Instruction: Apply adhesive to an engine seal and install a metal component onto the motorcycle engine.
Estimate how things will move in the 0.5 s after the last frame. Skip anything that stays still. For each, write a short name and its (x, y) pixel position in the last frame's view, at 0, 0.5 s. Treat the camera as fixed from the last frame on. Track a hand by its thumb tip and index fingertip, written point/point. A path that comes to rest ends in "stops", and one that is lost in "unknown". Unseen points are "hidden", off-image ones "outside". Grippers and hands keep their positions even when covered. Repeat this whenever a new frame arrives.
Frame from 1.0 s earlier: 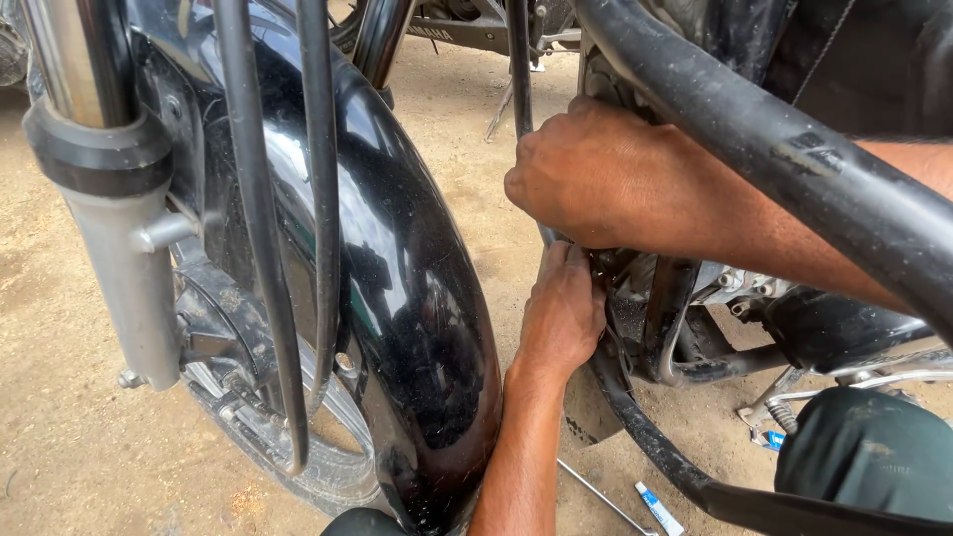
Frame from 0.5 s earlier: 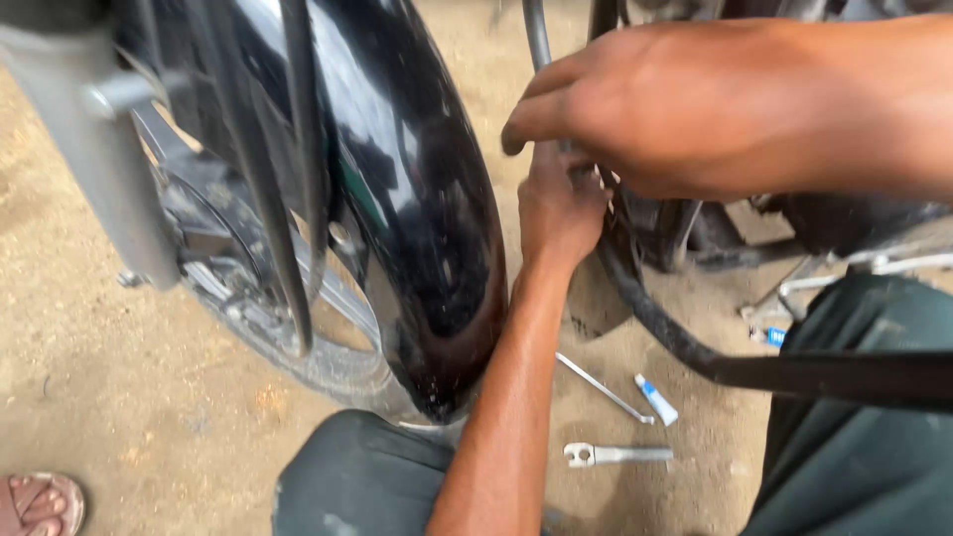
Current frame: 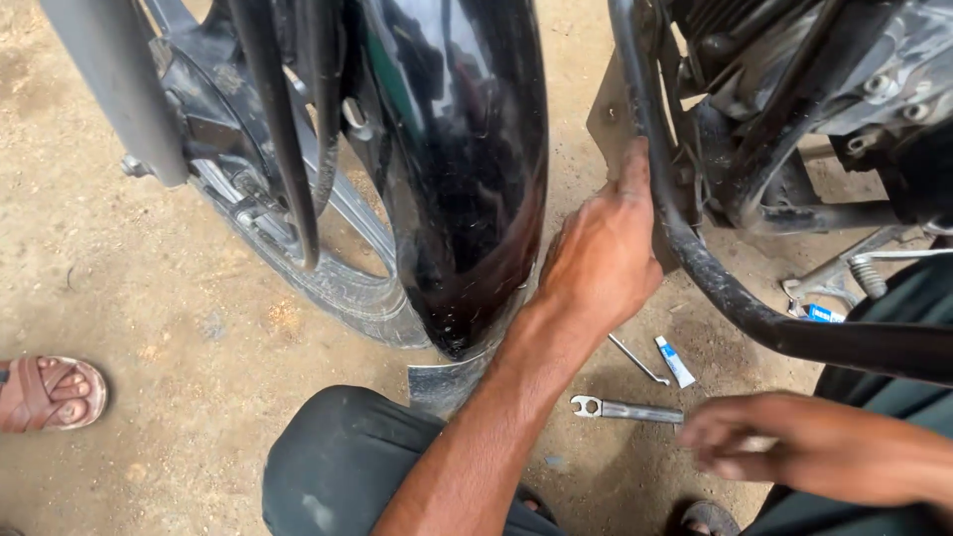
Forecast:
silver wrench with tubular handle: (628, 411) (616, 390)
left hand: (635, 258)/(623, 136) (621, 281)/(623, 179)
right hand: (734, 467)/(707, 441) (640, 390)/(632, 378)

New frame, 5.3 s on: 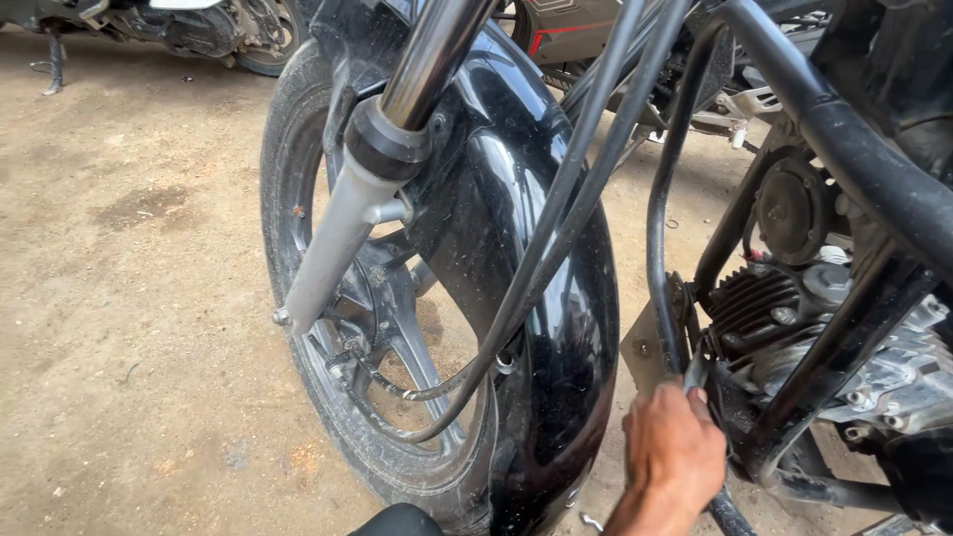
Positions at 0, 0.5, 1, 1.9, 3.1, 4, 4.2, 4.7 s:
silver wrench with tubular handle: (694, 377) (684, 333) (674, 284) (693, 271) (652, 374) (663, 270) (674, 279) (672, 360)
left hand: (695, 394)/(696, 418) (719, 381)/(701, 398) (696, 286)/(677, 273) (711, 269)/(695, 291) (678, 348)/(678, 344) (671, 253)/(666, 294) (688, 263)/(670, 295) (681, 319)/(700, 347)

